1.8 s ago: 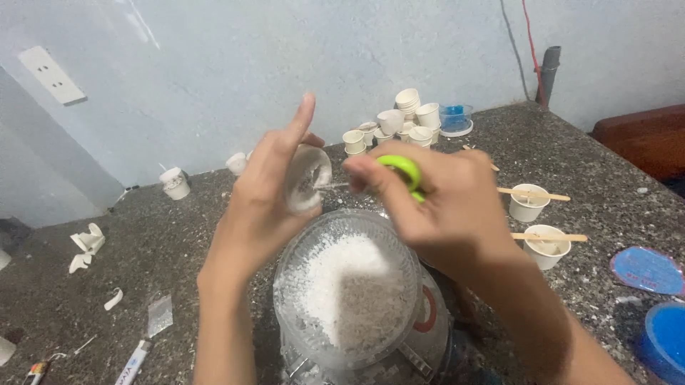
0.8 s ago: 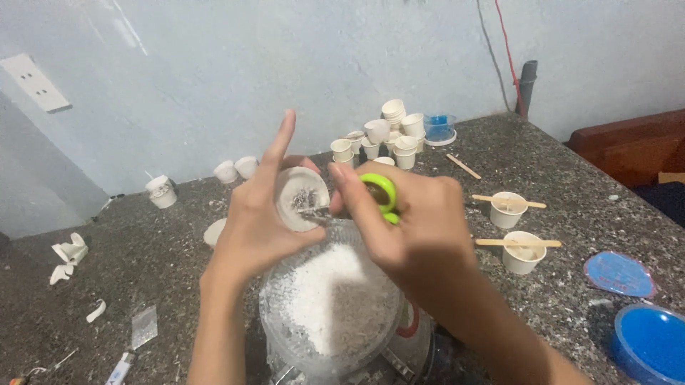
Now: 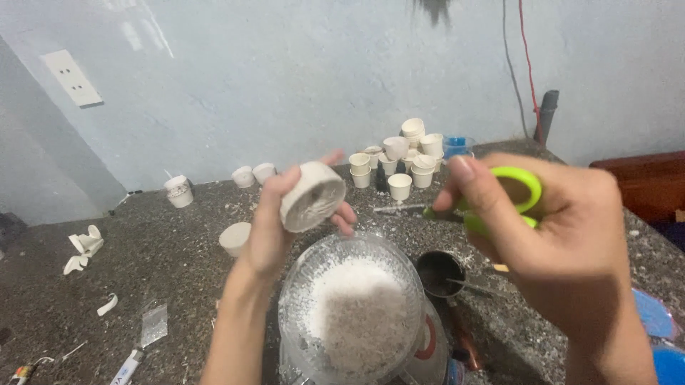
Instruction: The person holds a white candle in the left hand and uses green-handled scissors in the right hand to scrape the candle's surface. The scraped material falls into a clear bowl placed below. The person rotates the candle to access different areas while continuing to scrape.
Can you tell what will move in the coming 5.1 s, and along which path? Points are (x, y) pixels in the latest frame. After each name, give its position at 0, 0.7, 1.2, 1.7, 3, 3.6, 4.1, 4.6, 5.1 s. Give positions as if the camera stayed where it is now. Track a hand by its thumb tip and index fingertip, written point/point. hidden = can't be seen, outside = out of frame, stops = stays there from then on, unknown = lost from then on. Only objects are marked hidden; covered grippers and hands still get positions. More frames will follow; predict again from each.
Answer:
white round candle: (312, 197) (344, 200) (334, 199) (306, 187) (305, 190) (323, 187) (319, 199) (322, 195) (328, 197)
green-handled scissors: (460, 212) (408, 206) (381, 213) (381, 201) (379, 194) (370, 221) (385, 198) (393, 196) (364, 222)
left hand: (291, 167)/(344, 150) (321, 165)/(373, 176) (324, 165)/(359, 177) (305, 159)/(339, 167) (275, 155)/(330, 157) (326, 164)/(347, 164) (301, 166)/(342, 181) (298, 162)/(339, 170) (318, 170)/(344, 190)
right hand: (460, 177)/(441, 218) (406, 204)/(396, 207) (376, 212)/(362, 226) (410, 174)/(387, 201) (410, 156)/(388, 186) (356, 213)/(357, 223) (405, 155)/(389, 197) (415, 155)/(395, 190) (355, 210)/(353, 225)

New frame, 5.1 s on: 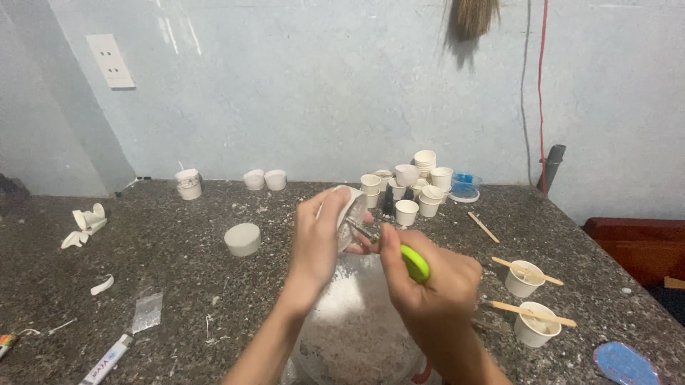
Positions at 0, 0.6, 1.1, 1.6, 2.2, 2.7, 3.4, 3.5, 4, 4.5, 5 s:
white round candle: (350, 217) (341, 220) (348, 221) (338, 211) (348, 217) (346, 218) (354, 225) (353, 230) (363, 231) (353, 223) (361, 226)
green-handled scissors: (387, 246) (404, 232) (414, 229) (409, 241) (392, 244) (393, 241) (386, 248) (374, 257) (417, 229) (418, 227) (395, 259)
left hand: (346, 191)/(365, 213) (335, 192)/(373, 212) (336, 186)/(378, 207) (330, 182)/(360, 195) (343, 192)/(365, 207) (340, 188)/(363, 206) (352, 194)/(363, 222) (350, 194)/(353, 238) (355, 198)/(377, 223) (333, 183)/(387, 203) (352, 190)/(356, 231)
right hand: (381, 234)/(375, 248) (424, 193)/(404, 230) (437, 192)/(416, 226) (414, 226)/(406, 243) (387, 227)/(389, 252) (390, 230)/(382, 245) (378, 233)/(371, 240) (356, 251)/(365, 270) (431, 194)/(415, 230) (434, 186)/(423, 215) (378, 261)/(387, 272)

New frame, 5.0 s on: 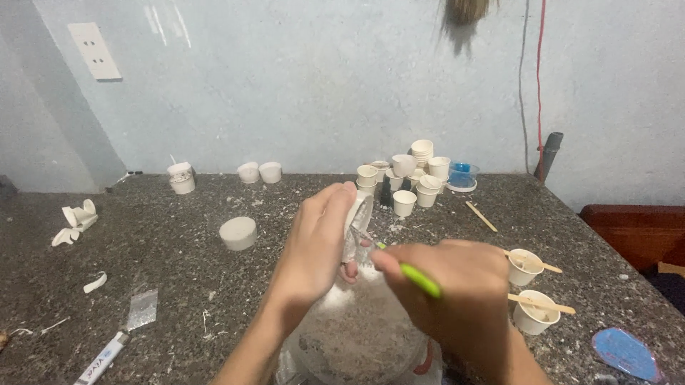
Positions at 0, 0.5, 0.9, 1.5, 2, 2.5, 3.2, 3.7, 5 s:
white round candle: (358, 222) (351, 229) (346, 223) (352, 217) (333, 213) (348, 225) (338, 222) (342, 217) (352, 218)
green-handled scissors: (393, 257) (419, 227) (414, 226) (416, 240) (430, 241) (395, 255) (403, 226) (412, 228) (414, 224)
left hand: (347, 185)/(352, 227) (342, 194)/(377, 218) (334, 183)/(379, 210) (340, 178)/(376, 215) (314, 168)/(367, 198) (344, 190)/(367, 220) (330, 181)/(372, 203) (325, 177)/(371, 204) (333, 178)/(383, 193)
right hand: (375, 260)/(385, 270) (442, 184)/(426, 228) (438, 185)/(423, 221) (423, 223)/(416, 244) (447, 218)/(428, 241) (396, 241)/(411, 283) (419, 186)/(412, 221) (435, 195)/(413, 230) (428, 183)/(423, 213)

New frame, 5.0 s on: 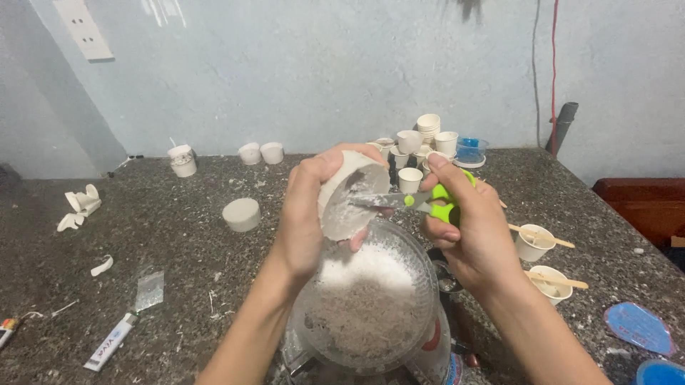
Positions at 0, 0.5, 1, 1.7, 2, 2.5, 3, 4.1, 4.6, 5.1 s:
green-handled scissors: (420, 201) (428, 210) (419, 210) (411, 202) (448, 190) (440, 210) (414, 212) (409, 219) (417, 210) (416, 202)
left hand: (331, 153)/(386, 168) (342, 152)/(388, 170) (351, 162)/(383, 179) (330, 152)/(388, 173) (324, 150)/(386, 171) (349, 156)/(388, 169) (334, 159)/(379, 177) (338, 160)/(372, 179) (327, 151)/(382, 177) (332, 148)/(389, 180)
right hand: (434, 157)/(429, 189) (452, 191)/(435, 200) (431, 185)/(414, 217) (431, 163)/(411, 189) (483, 141)/(459, 182) (447, 186)/(430, 209) (423, 185)/(408, 210) (410, 203)/(425, 230) (437, 166)/(420, 205) (439, 157)/(422, 192)

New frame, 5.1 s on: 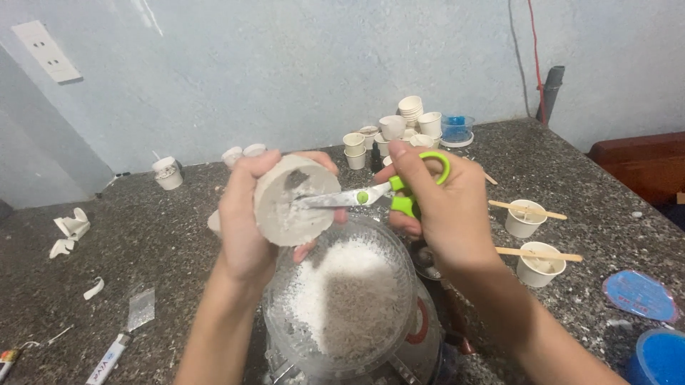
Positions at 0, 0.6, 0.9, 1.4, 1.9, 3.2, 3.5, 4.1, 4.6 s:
white round candle: (296, 200) (313, 195) (308, 200) (302, 203) (308, 196) (305, 199) (310, 202) (313, 204) (320, 204)
green-handled scissors: (376, 196) (356, 220) (376, 197) (372, 195) (365, 209) (368, 213) (366, 212) (376, 206) (346, 240)
left hand: (273, 151)/(340, 177) (293, 159)/(337, 170) (285, 160)/(338, 174) (278, 157)/(340, 176) (278, 160)/(338, 166) (266, 150)/(334, 159) (280, 153)/(339, 164) (286, 155)/(342, 165) (295, 165)/(337, 173)
right hand: (393, 146)/(381, 185) (349, 207)/(366, 223) (393, 155)/(383, 187) (388, 144)/(378, 182) (350, 201)/(382, 222) (357, 215)/(374, 219) (358, 202)/(376, 213) (365, 196)/(381, 208) (324, 232)/(363, 255)

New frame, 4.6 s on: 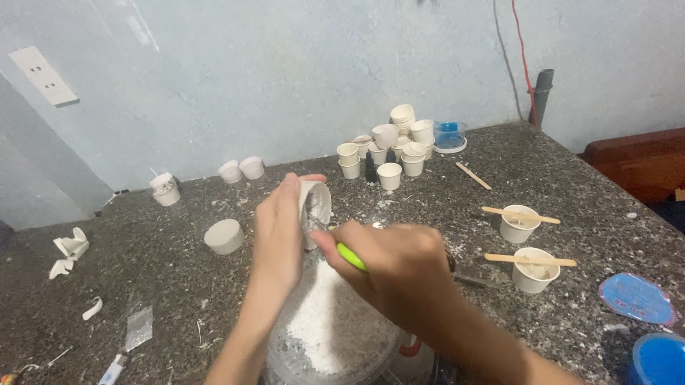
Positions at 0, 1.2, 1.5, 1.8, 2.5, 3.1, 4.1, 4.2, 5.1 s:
white round candle: (314, 213) (297, 215) (296, 209) (302, 213) (304, 220) (308, 214) (296, 227) (302, 222) (305, 224)
green-handled scissors: (338, 247) (365, 209) (371, 203) (363, 225) (369, 213) (385, 210) (373, 212) (377, 208) (372, 214)
left hand: (288, 175)/(330, 182) (269, 171)/(320, 166) (260, 171)/(313, 162) (270, 168)/(326, 172) (281, 173)/(335, 183) (280, 171)/(337, 176) (270, 175)/(331, 196) (275, 176)/(333, 188) (288, 181)/(335, 195)
right hand: (317, 240)/(356, 261) (379, 162)/(362, 193) (387, 155)/(373, 188) (351, 214)/(373, 232) (380, 161)/(371, 207) (403, 172)/(390, 209) (384, 162)/(383, 202) (387, 159)/(382, 199) (383, 166)/(379, 207)

